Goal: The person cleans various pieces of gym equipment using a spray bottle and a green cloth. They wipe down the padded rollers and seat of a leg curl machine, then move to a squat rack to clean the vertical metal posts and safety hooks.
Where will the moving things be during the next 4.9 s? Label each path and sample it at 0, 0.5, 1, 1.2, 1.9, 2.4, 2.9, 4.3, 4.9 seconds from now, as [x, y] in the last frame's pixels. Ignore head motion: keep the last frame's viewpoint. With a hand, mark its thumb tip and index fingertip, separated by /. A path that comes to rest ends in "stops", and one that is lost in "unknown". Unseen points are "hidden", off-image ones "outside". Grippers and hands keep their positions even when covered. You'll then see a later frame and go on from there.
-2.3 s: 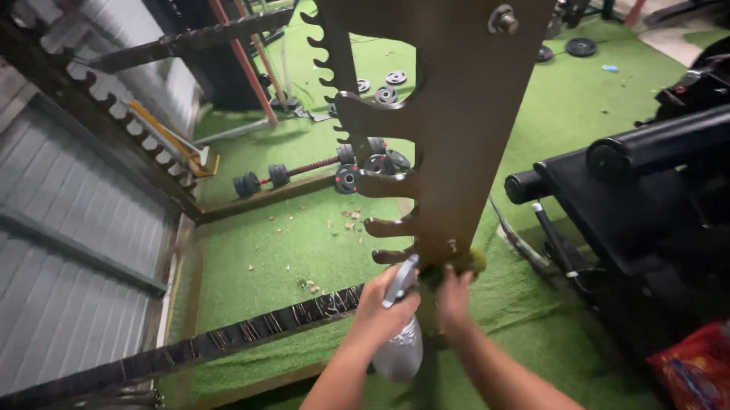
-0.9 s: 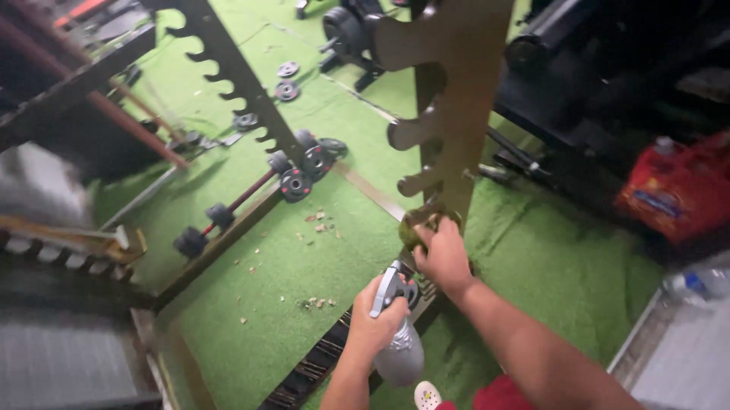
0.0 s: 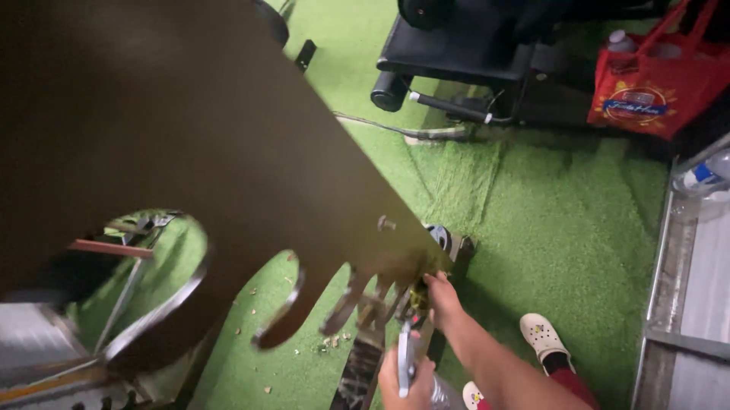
translucent spray bottle with grey trigger: [420, 378] [420, 369] [433, 351] [432, 350] [422, 363] [422, 375] [416, 401] outside outside
green cloth: [427, 285] [437, 265] [428, 242] [433, 259] [434, 272] [404, 302] [394, 303] [397, 399] [390, 375]
left hand: [424, 362]/[415, 336] [429, 363]/[418, 340] [437, 341]/[430, 318] [432, 338]/[421, 319] [429, 357]/[418, 335] [423, 359]/[413, 336] [413, 381]/[402, 357] outside outside
right hand: [426, 274]/[427, 266] [430, 275]/[434, 263] [429, 251]/[424, 243] [431, 265]/[427, 257] [421, 302]/[415, 279] [409, 307]/[400, 296] [400, 307]/[395, 285] outside/[412, 397] [408, 397]/[382, 372]

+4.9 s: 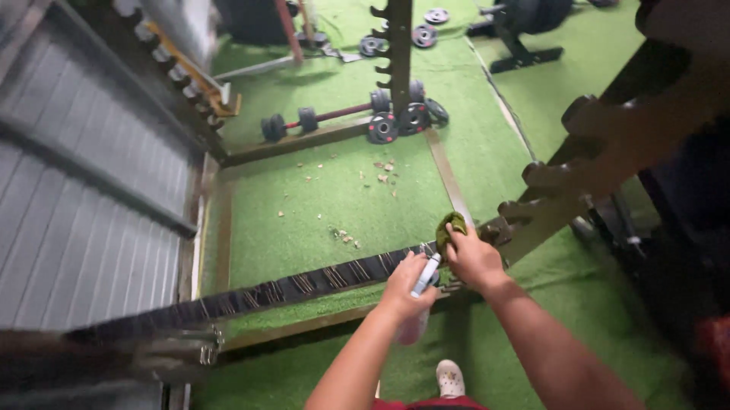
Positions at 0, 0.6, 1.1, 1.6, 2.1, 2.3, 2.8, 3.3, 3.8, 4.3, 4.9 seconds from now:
translucent spray bottle with grey trigger: [416, 305] [383, 305] [380, 308] [374, 316] [383, 351] [385, 365] [386, 352] [326, 385] outside [317, 382] [390, 344]
green cloth: [452, 230] [462, 240] [449, 242] [438, 258] [371, 275] [375, 276] [454, 225] [375, 289] [275, 317] [472, 292] [545, 283]
left hand: [432, 291]/[430, 267] [398, 300]/[400, 272] [395, 302]/[399, 277] [382, 298]/[386, 277] [382, 318]/[372, 300] [382, 330]/[370, 314] [385, 318]/[375, 309] [328, 347]/[321, 337] [268, 376]/[266, 355] [340, 358]/[344, 337] [418, 336]/[423, 317]
right hand: [449, 246]/[447, 226] [458, 261]/[470, 226] [446, 266]/[440, 244] [445, 278]/[435, 254] [380, 299]/[363, 283] [396, 281]/[378, 272] [469, 221]/[460, 205] [373, 313]/[371, 270] [289, 352]/[267, 329] [473, 311]/[479, 286] [527, 298]/[547, 282]

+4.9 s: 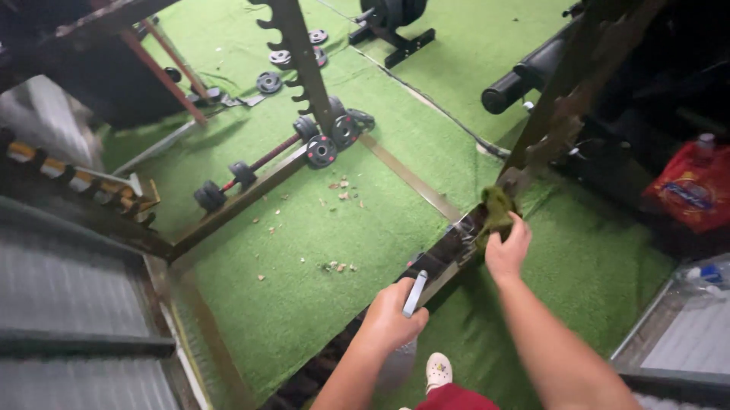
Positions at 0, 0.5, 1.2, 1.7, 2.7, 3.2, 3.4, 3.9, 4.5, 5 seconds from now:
translucent spray bottle with grey trigger: [403, 336] [430, 299] [531, 238] [639, 161] [598, 53] [538, 32] [535, 14] [460, 15] outside outside
green cloth: [496, 214] [530, 209] [583, 202] [676, 118] [605, 20] outside outside outside outside outside
left hand: [424, 313]/[418, 294] [451, 285]/[450, 271] [551, 234]/[562, 218] [657, 147]/[662, 135] [604, 39]/[602, 29] [543, 21]/[537, 8] [541, 4]/outside outside outside outside
right hand: [489, 234]/[497, 212] [432, 284]/[430, 278] [616, 203]/[602, 204] [677, 111]/[665, 102] [620, 13]/[611, 12] outside outside outside outside [351, 3]/[339, 7]

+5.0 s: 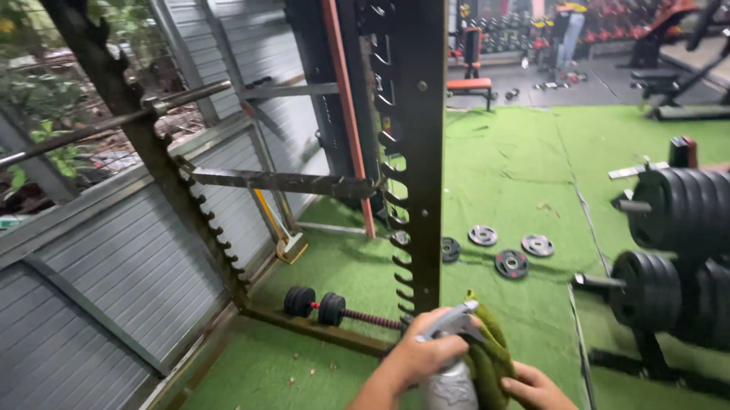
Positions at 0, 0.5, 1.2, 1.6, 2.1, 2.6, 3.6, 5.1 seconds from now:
translucent spray bottle with grey trigger: [449, 370] [425, 276] [409, 152] [380, 119] [367, 108] [368, 128] [364, 129] [373, 98]
green cloth: [488, 355] [512, 243] [464, 63] [434, 0] [429, 111] [441, 25] [415, 69] [429, 79]
left hand: [464, 347]/[475, 330] [430, 246]/[433, 234] [421, 120]/[422, 118] [392, 88]/[397, 83] [385, 71]/[389, 69] [385, 88]/[385, 91] [379, 89]/[380, 92] [382, 64]/[389, 65]
right hand: [506, 385]/[488, 364] [534, 234]/[525, 217] [464, 78]/[469, 56] [441, 31]/[423, 14] [426, 133]/[417, 124] [445, 54]/[430, 36] [423, 106]/[405, 89] [426, 106]/[423, 94]

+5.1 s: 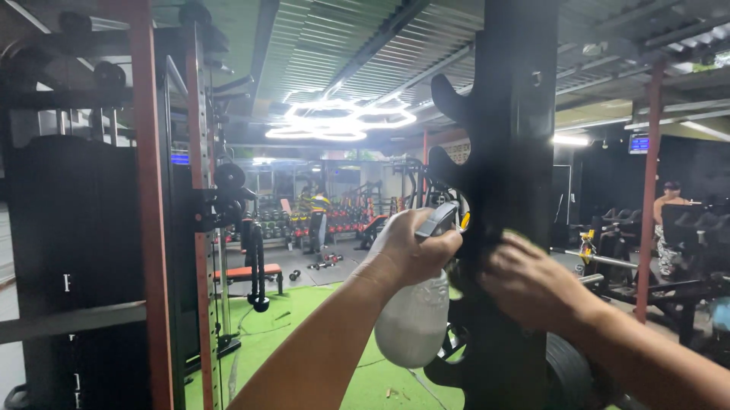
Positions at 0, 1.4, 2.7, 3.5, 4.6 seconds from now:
translucent spray bottle with grey trigger: [414, 296] [393, 300] [395, 295] [395, 245] [414, 334]
green cloth: [493, 256] [409, 159] [436, 228] [440, 114] [475, 213]
left hand: [452, 234]/[442, 237] [424, 229]/[416, 227] [426, 228]/[418, 224] [423, 185]/[416, 182] [440, 275]/[440, 267]
right hand: [496, 299]/[484, 280] [395, 183]/[394, 150] [422, 254]/[427, 215] [426, 149]/[423, 97] [483, 242]/[492, 225]

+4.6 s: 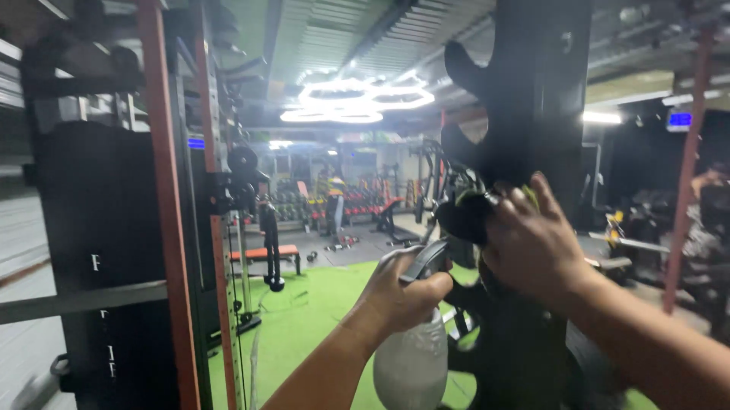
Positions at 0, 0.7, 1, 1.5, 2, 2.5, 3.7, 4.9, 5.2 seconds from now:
translucent spray bottle with grey trigger: [412, 339] [425, 361] [421, 343] [422, 364] [414, 360] [416, 365] outside outside outside
green cloth: [485, 213] [502, 281] [476, 245] [460, 223] [511, 209] [481, 294] [556, 361] [498, 323] [533, 320]
left hand: [442, 280]/[443, 269] [457, 296]/[454, 293] [447, 283]/[445, 278] [449, 296]/[444, 291] [442, 296]/[440, 288] [441, 300]/[440, 294] [459, 371]/[459, 362] outside/[437, 406] outside
right hand: [492, 243]/[503, 225] [504, 289]/[504, 263] [474, 256]/[473, 222] [439, 199]/[449, 191] [493, 220]/[499, 190] [463, 298]/[472, 276] [506, 381]/[502, 352] [488, 313]/[499, 306] [492, 341]/[491, 308]

